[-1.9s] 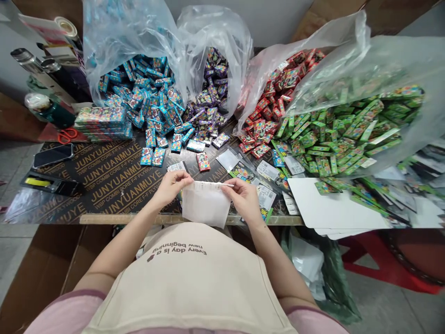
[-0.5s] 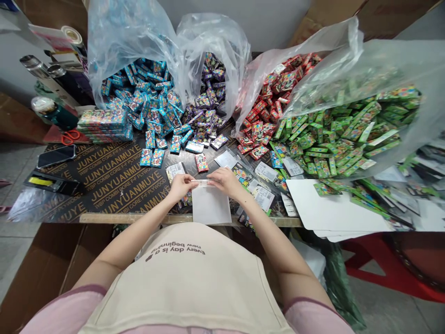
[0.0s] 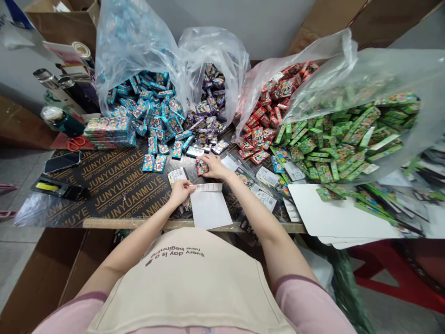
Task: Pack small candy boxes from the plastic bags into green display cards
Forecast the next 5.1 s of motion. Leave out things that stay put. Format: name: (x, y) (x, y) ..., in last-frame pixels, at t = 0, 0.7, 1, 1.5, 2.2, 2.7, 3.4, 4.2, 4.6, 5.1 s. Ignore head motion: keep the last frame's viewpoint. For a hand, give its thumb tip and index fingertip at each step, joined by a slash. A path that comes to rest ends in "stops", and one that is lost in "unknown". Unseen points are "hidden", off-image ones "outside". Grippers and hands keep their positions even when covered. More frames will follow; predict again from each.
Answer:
white paper card: (210, 207) (222, 199) stops
red candy box: (202, 167) (227, 189) (226, 191) stops
green display card in clear sleeve: (180, 188) (180, 188) (180, 188) (180, 188) (183, 189) (183, 197) (181, 199) (177, 175) (174, 194) (177, 195)
left hand: (196, 188)/(193, 189) (209, 180)/(211, 177) (205, 178)/(210, 172) (205, 177)/(209, 171) (181, 174)/(183, 170) (190, 179)/(191, 177) (194, 177)/(189, 179) (165, 183)/(156, 175) (180, 178)/(178, 171) (180, 177)/(181, 178)
right hand: (204, 174)/(198, 158) (222, 191)/(226, 176) (212, 175)/(210, 176) (214, 175)/(211, 166) (212, 162)/(219, 149) (189, 173)/(184, 153) (188, 174)/(193, 155) (194, 169)/(203, 151) (191, 170)/(193, 161) (190, 174)/(195, 167)

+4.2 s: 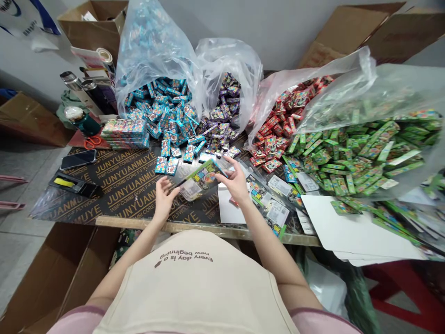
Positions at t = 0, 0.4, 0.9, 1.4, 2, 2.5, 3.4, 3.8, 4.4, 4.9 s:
green display card in clear sleeve: (200, 179) (199, 198) (200, 199) (200, 201) (197, 204) (196, 200) (130, 157) stops
green display card in clear sleeve: (275, 217) (275, 217) (275, 217) (275, 217) (275, 217) (275, 217) (275, 217) (275, 217) (275, 219) (285, 223)
left hand: (180, 186)/(170, 177) (196, 182)/(193, 175) (196, 181)/(197, 182) (196, 185)/(202, 184) (199, 187)/(196, 185) (195, 194)/(194, 191) (136, 145)/(137, 141) (142, 125)/(134, 118) (183, 167)/(177, 154) (208, 186)/(207, 170)
right hand: (212, 174)/(219, 156) (208, 174)/(209, 166) (207, 178)/(212, 172) (212, 172)/(213, 171) (197, 184)/(203, 184) (203, 172)/(204, 169) (220, 176)/(220, 177) (231, 179)/(230, 180) (267, 193)/(275, 186) (298, 215)/(312, 206)

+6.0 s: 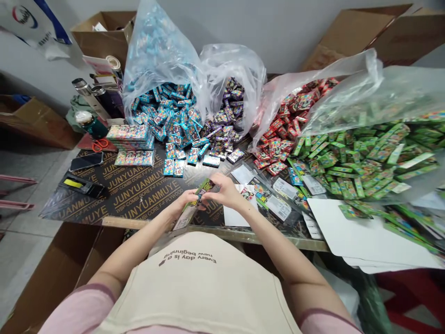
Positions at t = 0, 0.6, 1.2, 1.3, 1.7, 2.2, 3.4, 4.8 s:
green display card in clear sleeve: (195, 201) (194, 192) (207, 190) (207, 190) (210, 199) (207, 200) (208, 204) (157, 201)
blue candy box: (179, 168) (179, 168) (179, 168) (179, 168) (179, 168) (179, 168) (179, 168) (191, 194)
left hand: (198, 197)/(208, 193) (196, 183)/(200, 187) (202, 186)/(201, 191) (204, 194)/(203, 194) (209, 204)/(208, 194) (205, 182)/(206, 177) (206, 191)/(207, 192) (178, 198)/(169, 202)
right hand: (200, 195)/(210, 191) (207, 181)/(206, 173) (208, 198)/(208, 195) (209, 200)/(210, 195) (220, 183)/(213, 181) (216, 178)/(212, 177) (218, 193)/(214, 190) (184, 197)/(180, 186)

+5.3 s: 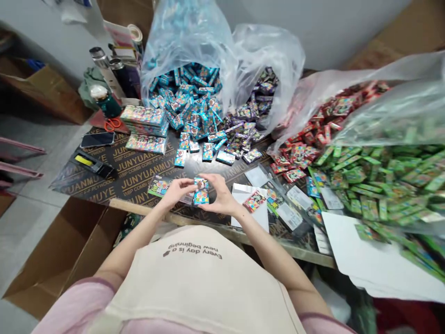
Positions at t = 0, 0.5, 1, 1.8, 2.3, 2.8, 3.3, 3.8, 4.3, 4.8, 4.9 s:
green display card in clear sleeve: (167, 189) (181, 191) (187, 191) (192, 192) (193, 195) (193, 191) (185, 193) (186, 193) (186, 193) (188, 190) (191, 191)
blue candy box: (201, 191) (215, 191) (216, 194) (221, 195) (222, 198) (218, 190) hidden hidden hidden hidden hidden
purple candy box: (252, 156) (252, 156) (252, 156) (252, 156) (252, 156) (252, 156) (254, 155) (228, 176) (216, 188) (218, 192) (219, 194)
left hand: (197, 189)/(197, 183) (197, 204)/(203, 173) (201, 205)/(204, 169) (208, 209)/(213, 183) (210, 210)/(216, 184) (211, 201)/(215, 173) (208, 204)/(210, 188) (220, 175)/(221, 176) (217, 182)/(212, 186) (198, 202)/(202, 171) (199, 202)/(204, 171)
right hand: (200, 203)/(200, 176) (209, 202)/(216, 179) (213, 206)/(214, 184) (219, 207)/(214, 185) (217, 208)/(216, 192) (225, 183)/(224, 175) (247, 162)/(256, 148) (226, 185)/(232, 166) (218, 202)/(221, 175) (218, 201)/(219, 183) (219, 203)/(219, 184)

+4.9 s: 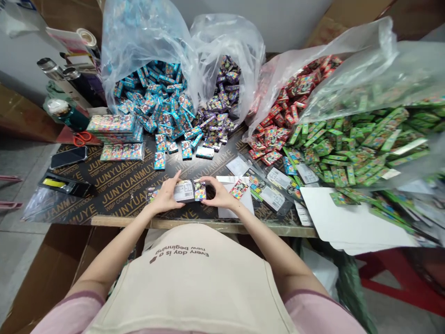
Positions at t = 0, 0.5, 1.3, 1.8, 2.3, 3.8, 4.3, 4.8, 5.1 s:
green display card in clear sleeve: (171, 193) (181, 190) (175, 194) (176, 193) (182, 192) stops
red candy box: (273, 158) (273, 158) (211, 174) (211, 185) (208, 191) hidden hidden hidden hidden
green candy box: hidden hidden hidden hidden hidden (290, 155) (211, 180) (214, 184) (211, 189)
left hand: (183, 202)/(182, 171) (190, 199)/(193, 172) (210, 174)/(206, 171) (197, 198)/(196, 172) (188, 202)/(191, 171) (194, 199)/(197, 178) (213, 183)/(208, 183) (191, 202)/(194, 173) (187, 199)/(192, 168)
right hand: (201, 200)/(198, 181) (227, 174)/(230, 160) (207, 191)/(215, 171) (209, 195)/(209, 176) (204, 203)/(205, 177) (287, 163)/(292, 148) (215, 192)/(215, 169) (214, 193)/(214, 174) (210, 202)/(208, 178)

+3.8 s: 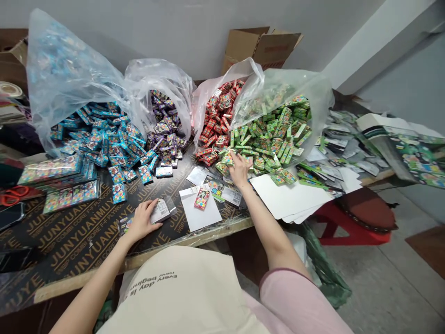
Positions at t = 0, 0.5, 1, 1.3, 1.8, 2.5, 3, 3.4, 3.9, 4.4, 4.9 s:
green display card in clear sleeve: (147, 216) (136, 222) (144, 218) (143, 218) (138, 217) (157, 219) (156, 221) (159, 219) stops
green candy box: (229, 158) (164, 198) (174, 201) (170, 207) (163, 205) hidden hidden hidden hidden hidden hidden
left hand: (160, 222)/(159, 200) (165, 201)/(164, 202) (157, 227)/(154, 195) (152, 224)/(149, 192) (149, 225)/(147, 191) (142, 199)/(151, 201) (150, 196)/(151, 197) (157, 196)/(155, 196) (156, 201)/(164, 198) (158, 200)/(164, 199) (158, 200)/(159, 202)
right hand: (229, 164)/(228, 151) (173, 208)/(165, 187) (176, 209)/(171, 191) (172, 220)/(165, 197) (167, 216)/(155, 194) (155, 191)/(161, 186) (164, 193)/(164, 191) (163, 191)/(165, 192) (180, 185)/(176, 184) (190, 190)/(190, 192) (191, 184)/(193, 185)

